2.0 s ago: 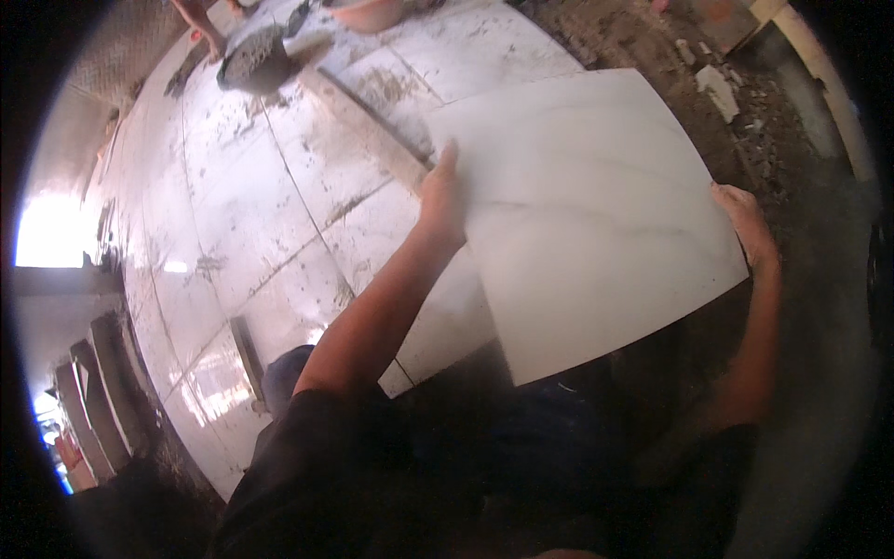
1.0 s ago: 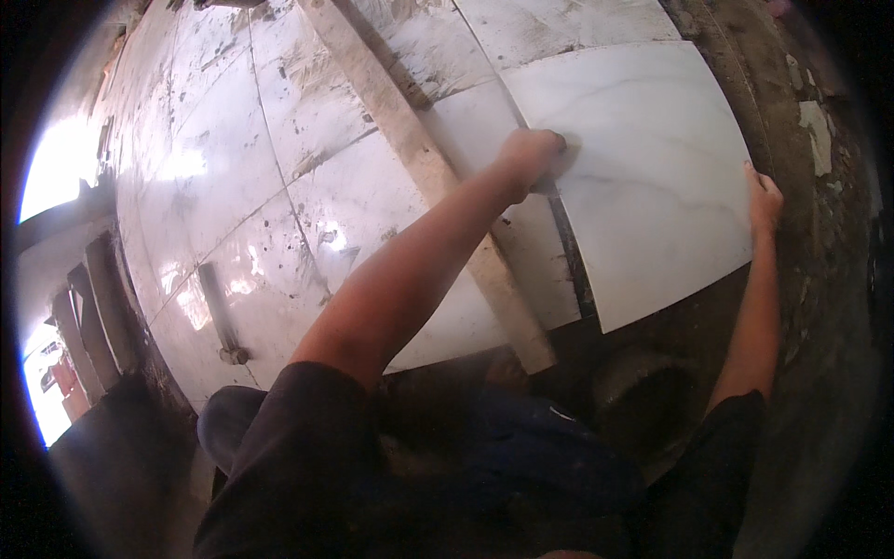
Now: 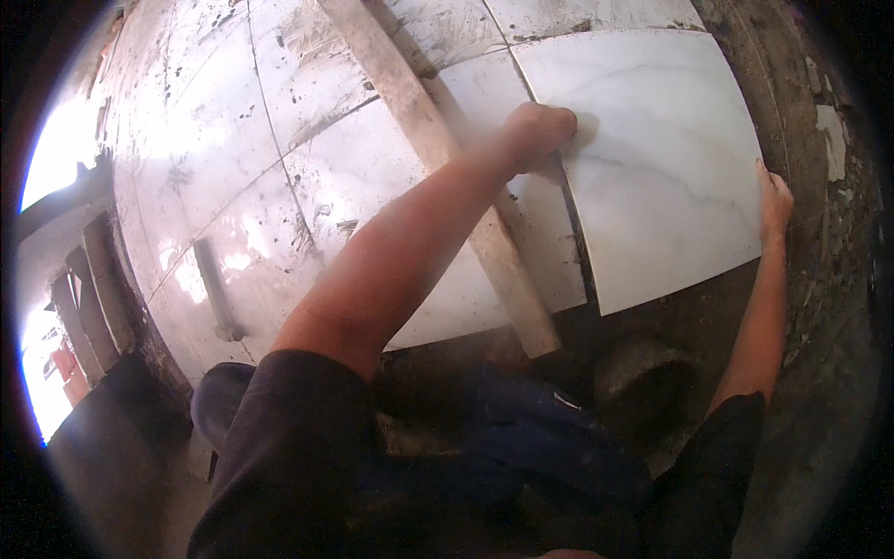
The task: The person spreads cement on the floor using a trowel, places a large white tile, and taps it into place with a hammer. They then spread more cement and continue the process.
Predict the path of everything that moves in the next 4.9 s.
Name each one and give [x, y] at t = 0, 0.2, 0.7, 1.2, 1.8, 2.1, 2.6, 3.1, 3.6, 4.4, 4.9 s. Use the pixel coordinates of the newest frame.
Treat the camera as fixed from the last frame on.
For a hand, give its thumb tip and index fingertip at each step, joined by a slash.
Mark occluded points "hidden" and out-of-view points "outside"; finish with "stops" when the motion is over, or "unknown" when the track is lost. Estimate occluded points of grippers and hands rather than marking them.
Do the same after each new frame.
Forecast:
large white marble-pattern tile: [657, 162] [655, 161] [659, 176] [660, 191] [650, 192] [659, 142] [638, 148] stops
left hand: [570, 156]/[562, 144] [569, 155]/[555, 150] [564, 77]/[523, 26] [563, 76]/[526, 24] [562, 81]/[539, 28] [547, 80]/[519, 29] [548, 76]/[518, 26] [516, 69]/[489, 10] [507, 50]/[483, 4] [464, 10]/outside [510, 43]/[469, 0]
right hand: [760, 162]/[761, 173] [759, 163]/[759, 173] [756, 161]/[760, 171] [758, 167]/[761, 175] [745, 155]/[769, 152] [737, 72]/[790, 71] [617, 76]/[657, 59] [608, 128]/[653, 110] [598, 138]/[646, 126] [518, 429]/[527, 432] [503, 311]/[516, 308]

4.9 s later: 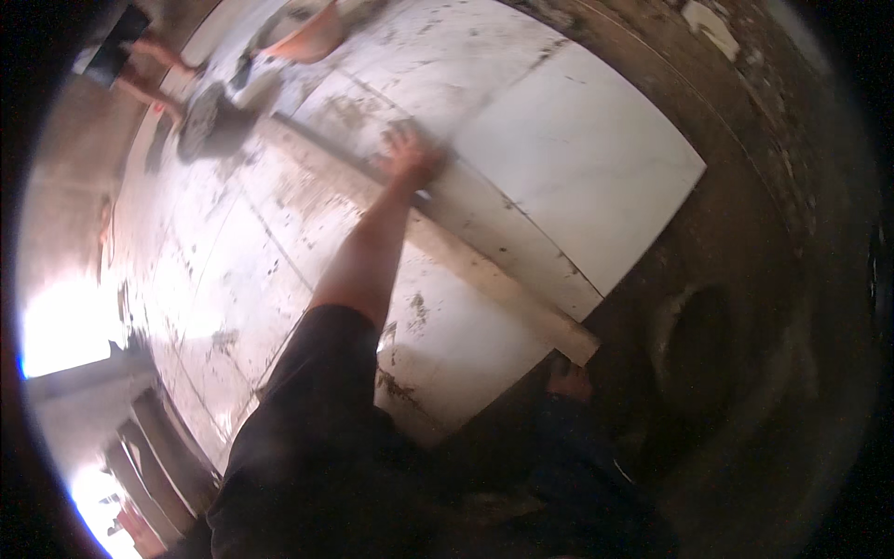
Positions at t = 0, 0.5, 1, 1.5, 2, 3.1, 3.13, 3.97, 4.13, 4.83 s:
wooden-handled hammer: [282, 426] [282, 426] [282, 426] [283, 423] [283, 441] [708, 133] [724, 113] [659, 97] [655, 104] [666, 128]
left hand: [450, 145]/[404, 125] [297, 201]/[263, 179] [321, 535]/[304, 542] [301, 439]/[281, 442] [297, 452]/[273, 444] [554, 192]/[533, 163] [541, 189]/[505, 151] [495, 177]/[447, 137] unknown
right hand: [557, 368]/[567, 359] [572, 365]/[583, 349] [599, 342]/[605, 322] [544, 375]/[548, 355] [548, 398]/[556, 383] [733, 176]/[769, 137] [752, 138]/[782, 102] [669, 63]/[704, 39] [666, 82]/[695, 64] [690, 110]/[704, 100]

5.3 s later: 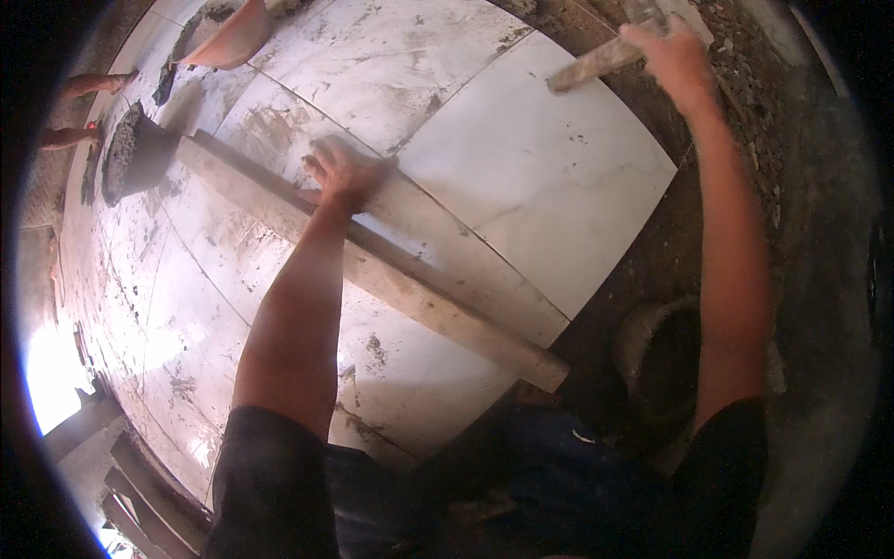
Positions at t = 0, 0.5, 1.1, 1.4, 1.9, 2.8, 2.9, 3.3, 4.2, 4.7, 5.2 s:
wooden-handled hammer: [612, 56] [589, 68] [529, 56] [547, 62] [573, 70] [598, 119] [604, 102] [584, 180] [637, 257] [643, 273] [660, 283]
right hand: [629, 25]/[667, 17] [610, 43]/[624, 44] [562, 15]/outside [565, 57]/[584, 43] [573, 93]/[600, 79] [611, 109]/[623, 104] [600, 105]/[612, 99] [633, 156]/[640, 140] [684, 219]/[690, 186] [679, 241]/[682, 221] [689, 265]/[703, 235]

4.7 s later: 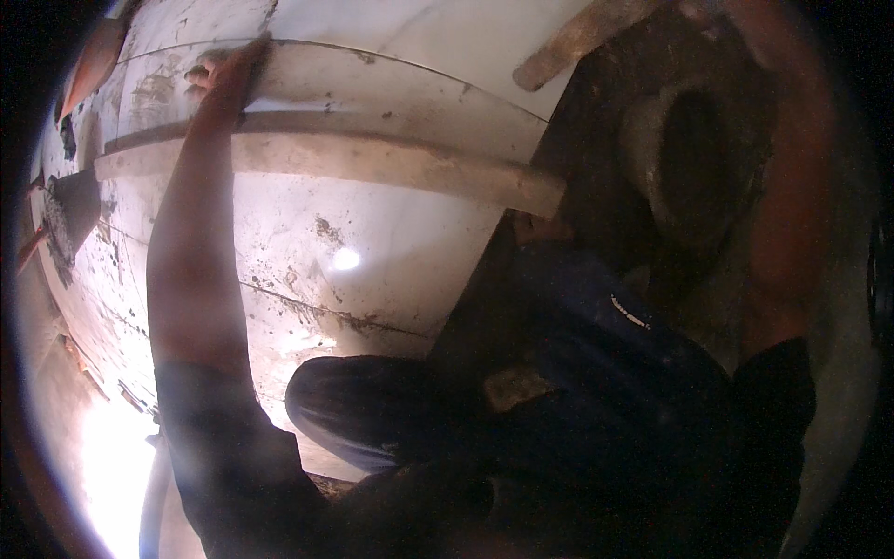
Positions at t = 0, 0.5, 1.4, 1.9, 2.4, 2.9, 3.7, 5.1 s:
wooden-handled hammer: [608, 20] [672, 23] [633, 18] [529, 22] [381, 28] outside hidden hidden
left hand: [261, 38]/[224, 48] [270, 49]/[223, 53] [274, 54]/[233, 49] [271, 38]/[229, 40] [275, 40]/[232, 41] [280, 35]/[208, 59] [277, 41]/[205, 63] [269, 45]/[231, 49]
right hand: outside [675, 3]/outside [684, 7]/outside outside outside outside unknown

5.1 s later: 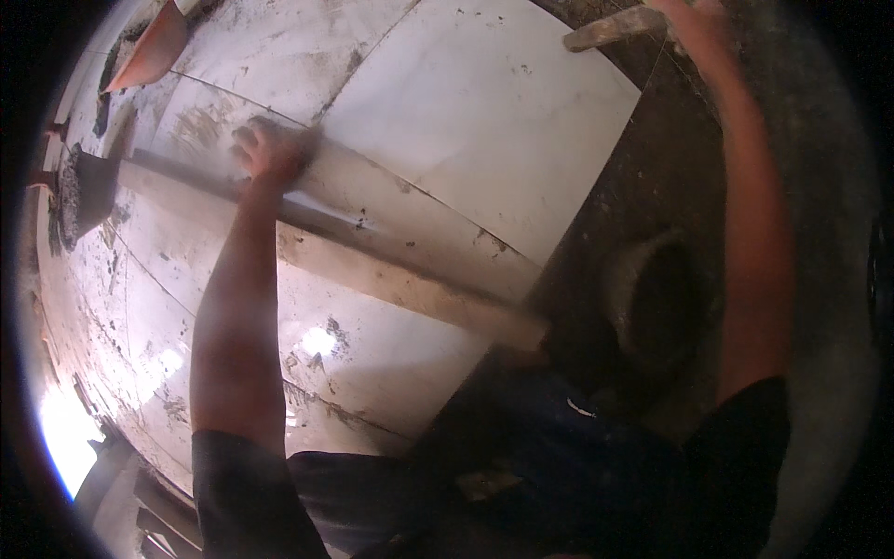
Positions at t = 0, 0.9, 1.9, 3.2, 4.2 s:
wooden-handled hammer: [629, 22] [589, 225] [455, 172] [412, 216] [412, 216]
left hand: [314, 132]/[278, 118] [317, 126]/[255, 112] [317, 125]/[247, 124] [316, 130]/[284, 115] [210, 123]/[159, 133]
right hand: outside [673, 182]/[681, 136] [525, 138]/[539, 95] [486, 271]/[519, 256] [552, 384]/[554, 375]

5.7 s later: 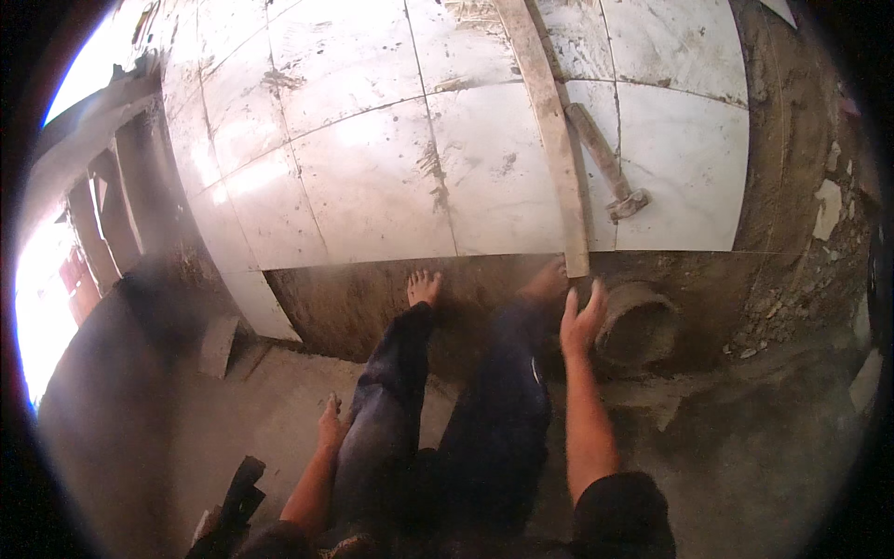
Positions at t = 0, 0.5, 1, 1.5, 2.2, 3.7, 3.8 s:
left hand: [350, 414]/[331, 394] [325, 422]/[307, 401] [284, 367]/[269, 341] [333, 352]/[327, 329] [455, 362]/[452, 319] [340, 321]/[341, 288] [362, 336]/[381, 315]
right hand: [576, 294]/[599, 283] [553, 442]/[558, 436] [488, 481]/[497, 470] [544, 492]/[546, 482] [601, 519]/[602, 518] [524, 491]/[529, 482] [547, 483]/[557, 475]

